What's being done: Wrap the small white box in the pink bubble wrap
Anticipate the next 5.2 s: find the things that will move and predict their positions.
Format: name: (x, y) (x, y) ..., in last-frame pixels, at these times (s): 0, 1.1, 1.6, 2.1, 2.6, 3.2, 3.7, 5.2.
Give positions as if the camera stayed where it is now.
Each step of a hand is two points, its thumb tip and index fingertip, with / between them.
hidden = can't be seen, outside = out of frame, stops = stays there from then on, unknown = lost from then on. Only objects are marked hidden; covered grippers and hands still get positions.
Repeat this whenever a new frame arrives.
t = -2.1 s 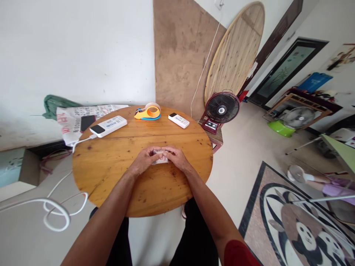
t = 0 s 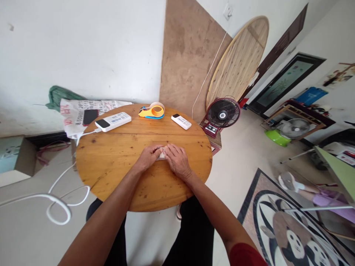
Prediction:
left hand: (165, 150)/(167, 151) (162, 147)/(164, 148) (162, 147)/(161, 144) (162, 148)/(162, 144) (162, 148)/(163, 144) stops
right hand: (166, 157)/(164, 148) (168, 144)/(169, 138) (165, 140)/(164, 140) (166, 142)/(163, 137) (164, 140)/(161, 137) (167, 153)/(161, 148) (171, 147)/(168, 141) (166, 152)/(160, 146)

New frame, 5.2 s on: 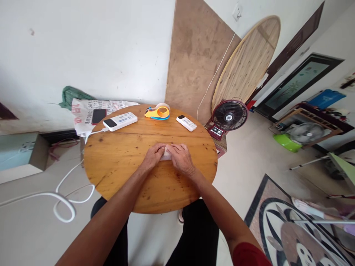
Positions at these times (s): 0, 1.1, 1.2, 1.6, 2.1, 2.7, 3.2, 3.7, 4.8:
right hand: (170, 154)/(164, 146) (167, 152)/(165, 150) (167, 154)/(165, 150) (165, 157)/(166, 149) (165, 158)/(167, 148) (165, 158)/(168, 145) (168, 157)/(171, 143) (173, 145)/(173, 143) (169, 154)/(166, 151)

